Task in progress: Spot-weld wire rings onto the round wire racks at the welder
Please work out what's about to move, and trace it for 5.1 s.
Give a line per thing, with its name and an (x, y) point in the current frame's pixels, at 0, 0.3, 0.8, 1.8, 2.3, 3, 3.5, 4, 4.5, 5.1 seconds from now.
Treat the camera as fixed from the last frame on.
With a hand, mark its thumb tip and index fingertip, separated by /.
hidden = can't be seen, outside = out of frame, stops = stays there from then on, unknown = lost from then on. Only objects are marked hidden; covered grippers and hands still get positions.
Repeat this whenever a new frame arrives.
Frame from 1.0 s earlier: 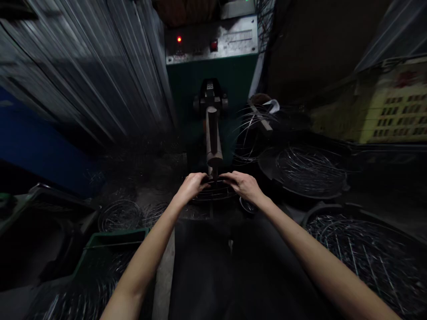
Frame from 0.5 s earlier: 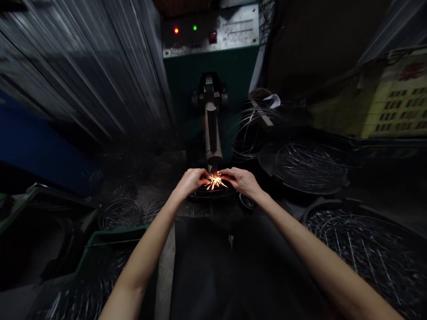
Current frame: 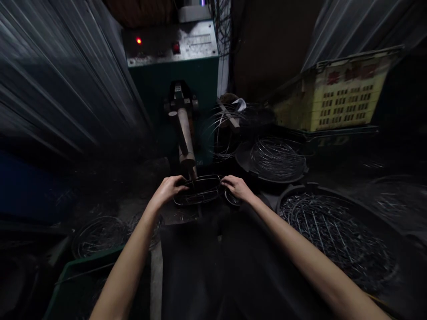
left hand: (187, 187)/(187, 184) (191, 190)/(188, 177) (189, 188)/(190, 184) (188, 184)/(188, 182) (183, 187)/(183, 184) (188, 187)/(189, 182) (187, 186)/(187, 182) (189, 186)/(188, 183) (188, 184)/(188, 181) (179, 188)/(178, 176)
right hand: (224, 183)/(222, 183) (215, 184)/(212, 184) (204, 183)/(202, 178) (226, 178)/(223, 176) (220, 178)/(217, 175) (205, 182)/(200, 178) (203, 180)/(198, 177) (202, 180)/(197, 175) (223, 180)/(220, 178) (212, 177)/(208, 170)

